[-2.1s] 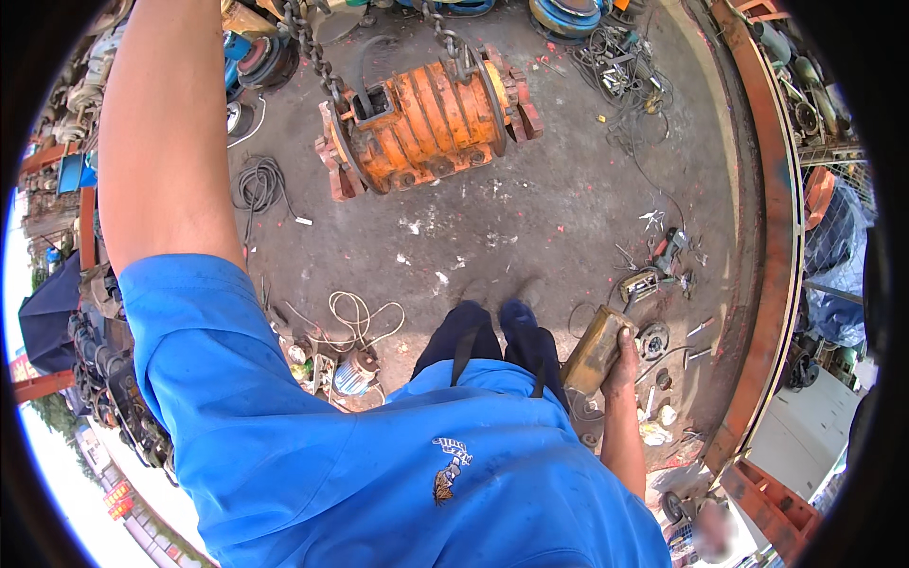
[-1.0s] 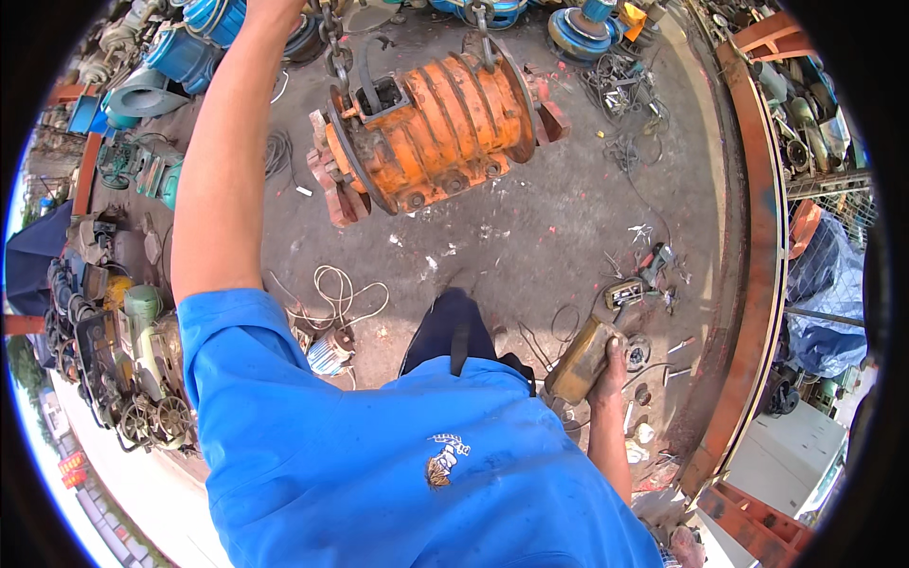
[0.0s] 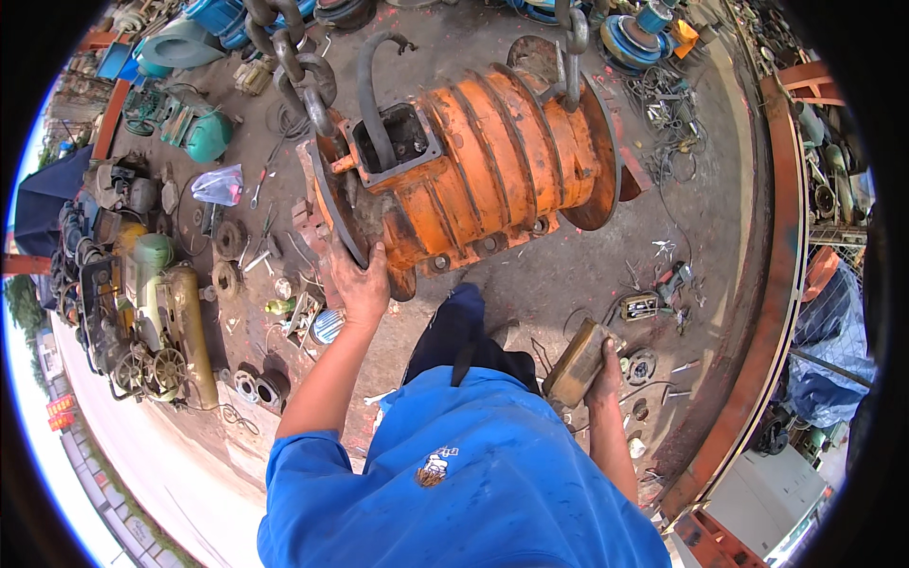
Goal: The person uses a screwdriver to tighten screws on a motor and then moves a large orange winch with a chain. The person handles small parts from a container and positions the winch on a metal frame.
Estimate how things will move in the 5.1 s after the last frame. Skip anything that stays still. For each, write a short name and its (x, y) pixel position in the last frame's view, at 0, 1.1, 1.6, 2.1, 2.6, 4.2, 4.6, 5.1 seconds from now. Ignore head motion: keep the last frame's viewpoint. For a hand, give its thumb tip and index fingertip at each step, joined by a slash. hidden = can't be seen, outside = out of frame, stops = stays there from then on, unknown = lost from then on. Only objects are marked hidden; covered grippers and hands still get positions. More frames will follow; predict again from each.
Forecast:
large orange motor: (469, 168) (511, 80) (550, 34) (588, 6) (686, 47) (822, 340) (832, 334) (837, 314)
hoist remote control box: (579, 364) (600, 301) (601, 359) (607, 377) (606, 369) (703, 387) (745, 361) (757, 345)
lifting chain with hooks: (288, 60) outside hidden hidden hidden hidden hidden hidden
left hand: (379, 247)/(342, 224) (386, 78)/(353, 64) (420, 1)/outside outside outside (832, 331)/(837, 321) (834, 347)/(839, 342) (841, 326)/(845, 320)
right hand: (610, 342)/(593, 337) (626, 296)/(608, 277) (614, 357)/(605, 338) (625, 384)/(611, 358) (624, 376)/(613, 353) (707, 394)/(702, 387) (750, 368)/(742, 363) (762, 351)/(754, 347)

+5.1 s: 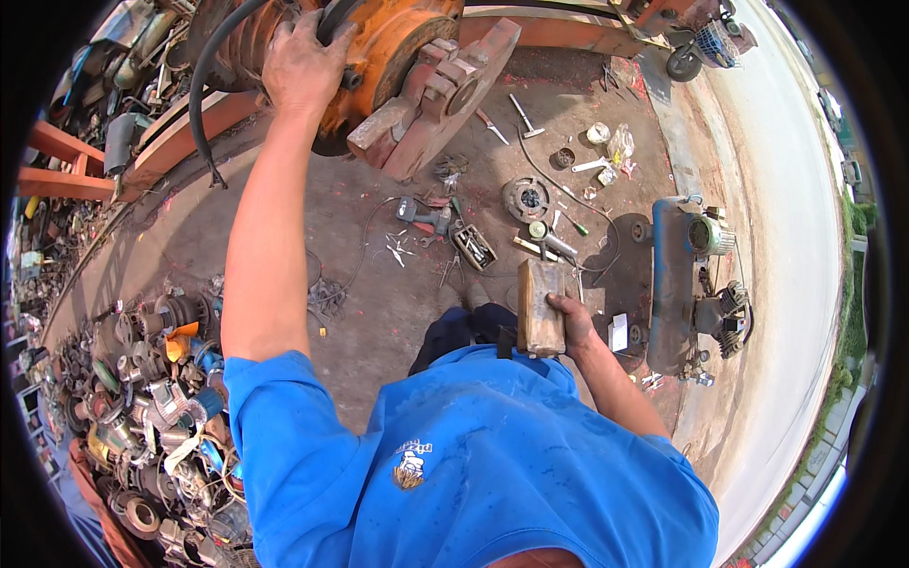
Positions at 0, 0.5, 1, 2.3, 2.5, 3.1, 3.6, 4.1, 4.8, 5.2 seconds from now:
large orange motor: (348, 57) (267, 52) (173, 63) outside outside outside outside outside (75, 86) (48, 144)
hoist remote control box: (541, 307) (488, 245) (357, 210) (331, 35) (338, 7) (331, 8) (338, 8) (304, 8) (179, 67) (140, 95)
lifting chain with hooks: hidden (225, 7) hidden outside outside outside outside hidden hidden hidden
left hand: (368, 24)/(336, 7) (250, 44)/(223, 43) (179, 70)/(164, 66) outside outside outside outside outside (79, 86)/(71, 92) (51, 140)/(46, 148)
right hand: (550, 301)/(539, 289) (493, 232)/(484, 225) (360, 194)/(365, 192) (336, 25)/(331, 36) outside/(345, 8) (320, 1)/(346, 9) (326, 3)/(350, 10) (297, 5)/(314, 7) (170, 70)/(186, 63) (134, 110)/(147, 106)

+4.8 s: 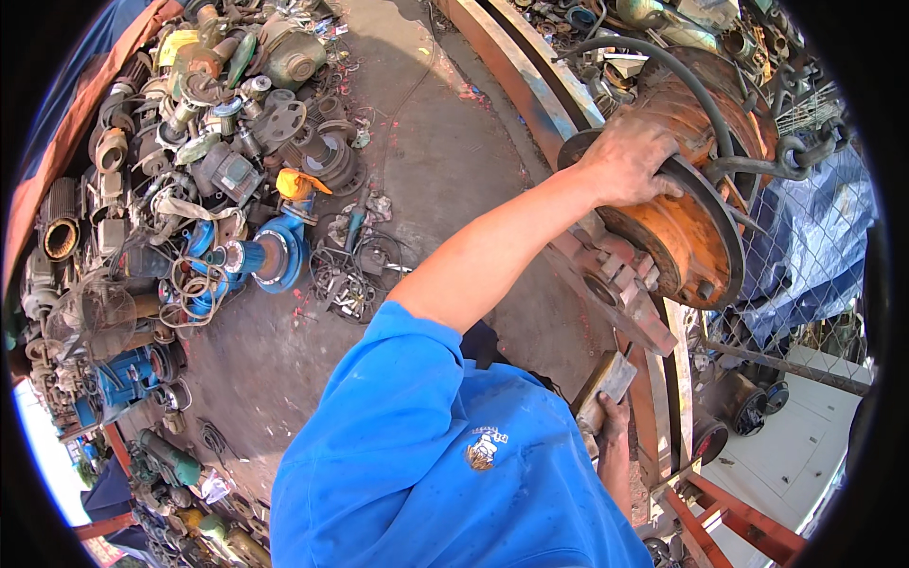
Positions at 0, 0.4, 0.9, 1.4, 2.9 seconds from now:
large orange motor: (682, 170) (552, 22) outside outside outside
hoist remote control box: (604, 390) (595, 296) (592, 142) (579, 88) (586, 40)
lifting chain with hooks: (795, 153) outside outside outside outside
left hand: (677, 196)/(672, 146) (563, 38)/(542, 9) outside outside outside
right hand: (601, 398)/(610, 379) (571, 308)/(576, 291) (587, 144)/(587, 138) (575, 82)/(586, 89) (582, 31)/(589, 45)

